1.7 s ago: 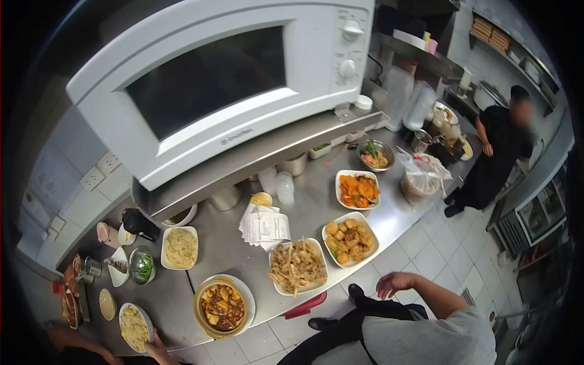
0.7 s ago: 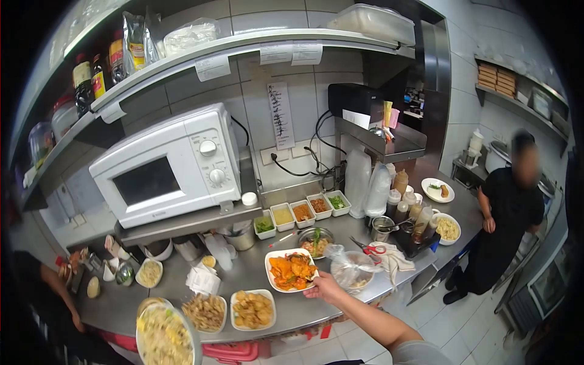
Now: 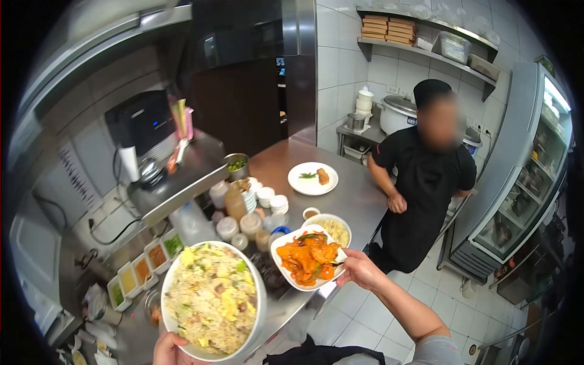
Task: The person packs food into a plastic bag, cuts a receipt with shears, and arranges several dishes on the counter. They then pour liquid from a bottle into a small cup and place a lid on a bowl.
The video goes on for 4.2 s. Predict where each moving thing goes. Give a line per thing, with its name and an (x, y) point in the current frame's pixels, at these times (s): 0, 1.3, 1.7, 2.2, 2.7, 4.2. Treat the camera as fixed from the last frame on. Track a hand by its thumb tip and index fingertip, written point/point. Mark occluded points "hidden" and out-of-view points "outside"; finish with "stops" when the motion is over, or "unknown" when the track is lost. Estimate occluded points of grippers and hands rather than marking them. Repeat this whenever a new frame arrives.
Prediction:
round white bowl of fried rice: (214, 300) (325, 209) (332, 204) (335, 184) stops
square dish of orange glazed food: (308, 258) (339, 186) (365, 182) (353, 170) hidden (354, 168)
left hand: (182, 337)/(194, 325) (341, 202)/(325, 199) (343, 197)/(331, 195) (348, 184)/(342, 185) (195, 354)/(198, 349) outside
right hand: (344, 263)/(331, 256) (358, 180)/(350, 177) (379, 180)/(372, 176) (365, 164)/(360, 165) (346, 165)/(338, 158) outside

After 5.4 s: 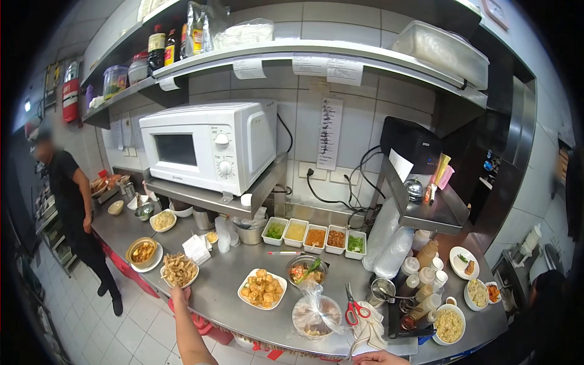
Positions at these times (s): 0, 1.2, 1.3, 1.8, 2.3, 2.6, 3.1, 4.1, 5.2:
square dish of pale fried strips: (180, 270) (400, 330) (439, 331) (494, 325) (497, 312) stops
left hand: (177, 284)/(174, 281) (380, 344)/(367, 334) (427, 339)/(426, 330) (491, 332)/(491, 325) (502, 319)/(491, 322) (491, 320)/(486, 328) (321, 242)/(323, 237) (303, 282)/(303, 275) (393, 191)/(385, 182)
right hand: (362, 364)/(354, 360) (422, 358)/(411, 355) (445, 358)/(434, 355) outside/(488, 364) (494, 353)/(489, 353) (479, 334)/(473, 335) (363, 264)/(356, 265) (313, 231)/(312, 231) (500, 285)/(500, 285)

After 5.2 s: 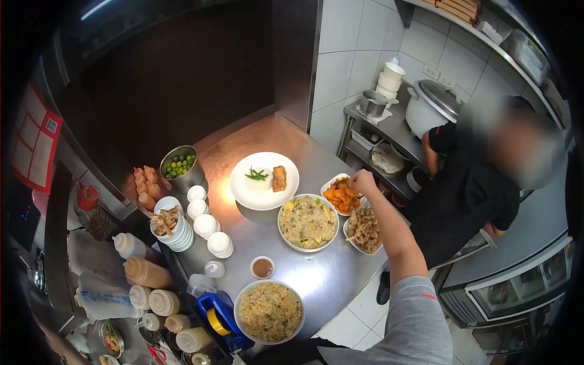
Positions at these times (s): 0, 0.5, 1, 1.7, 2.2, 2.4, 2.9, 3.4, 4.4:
large white bowl of fried rice: (269, 312) (269, 312) (269, 312) (269, 312) (269, 312) (269, 312) (270, 310) (280, 332) hidden
small white sauce cup: (218, 242) (218, 242) (218, 242) (216, 244) (242, 239) (311, 255) (330, 272) stops
right hand: (351, 183)/(351, 183) (347, 177)/(346, 176) (352, 196)/(348, 185) (223, 260)/(218, 254) (245, 241)/(245, 242) (315, 260)/(315, 257) (297, 327)/(302, 313) (301, 351)/(296, 335) outside

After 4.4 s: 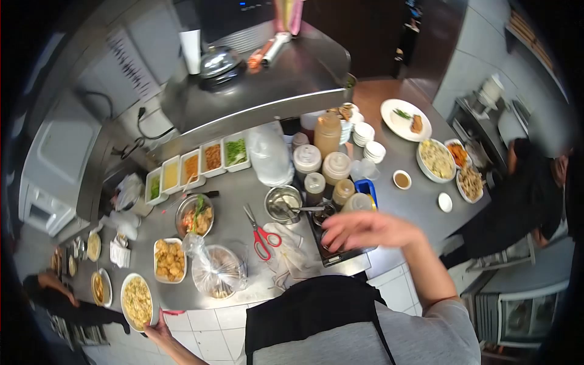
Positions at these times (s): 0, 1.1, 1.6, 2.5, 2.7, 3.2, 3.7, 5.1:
large white bowl of fried rice: (138, 302) (135, 262) stops
squeeze bottle of dark red sauce: (362, 231) (362, 231) (362, 231) (472, 208) (456, 216) (455, 217) (466, 219) (458, 213)
left hand: (146, 319)/(144, 310) (122, 274)/(124, 271) (114, 272)/(112, 266) (162, 216)/(156, 203) (177, 207)/(169, 195) (185, 205)/(176, 192) (186, 209)/(179, 196) (184, 215)/(172, 202)
right hand: (350, 243)/(327, 224) (329, 177)/(345, 153) (360, 241)/(375, 204) (483, 201)/(490, 201) (468, 206)/(476, 205) (454, 212)/(465, 206) (463, 215)/(462, 213) (453, 221)/(457, 206)

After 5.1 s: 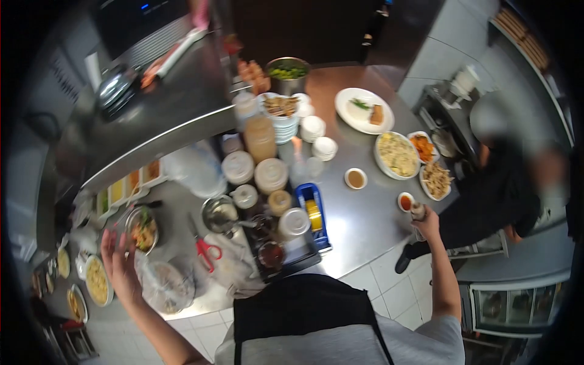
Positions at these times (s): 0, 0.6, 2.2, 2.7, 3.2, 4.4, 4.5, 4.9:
squeeze bottle of dark red sauce: (420, 215) (305, 249) stops
left hand: (116, 246)/(107, 231) (157, 164)/(159, 158) unknown
right hand: (414, 224)/(419, 209) (292, 262)/(303, 239) unknown

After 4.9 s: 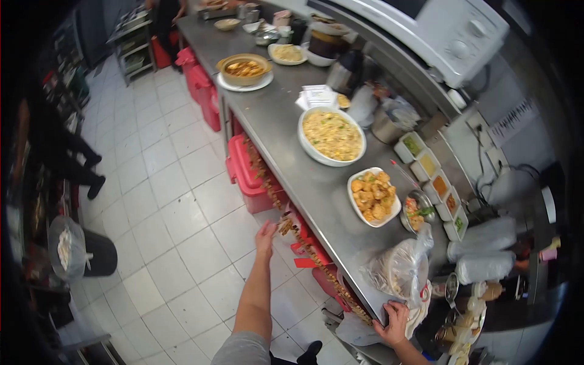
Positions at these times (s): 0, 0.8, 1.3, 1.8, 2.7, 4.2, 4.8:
left hand: (272, 225)/(268, 220) outside outside outside/(481, 363) (270, 216)/(271, 213) (295, 244)/(295, 242) (292, 261)/(280, 261)
right hand: (377, 322)/(389, 306) (474, 363)/(474, 359) (474, 353)/(471, 354) (507, 353)/(507, 342) (382, 332)/(389, 318) (380, 328)/(384, 314) (387, 330)/(388, 317)

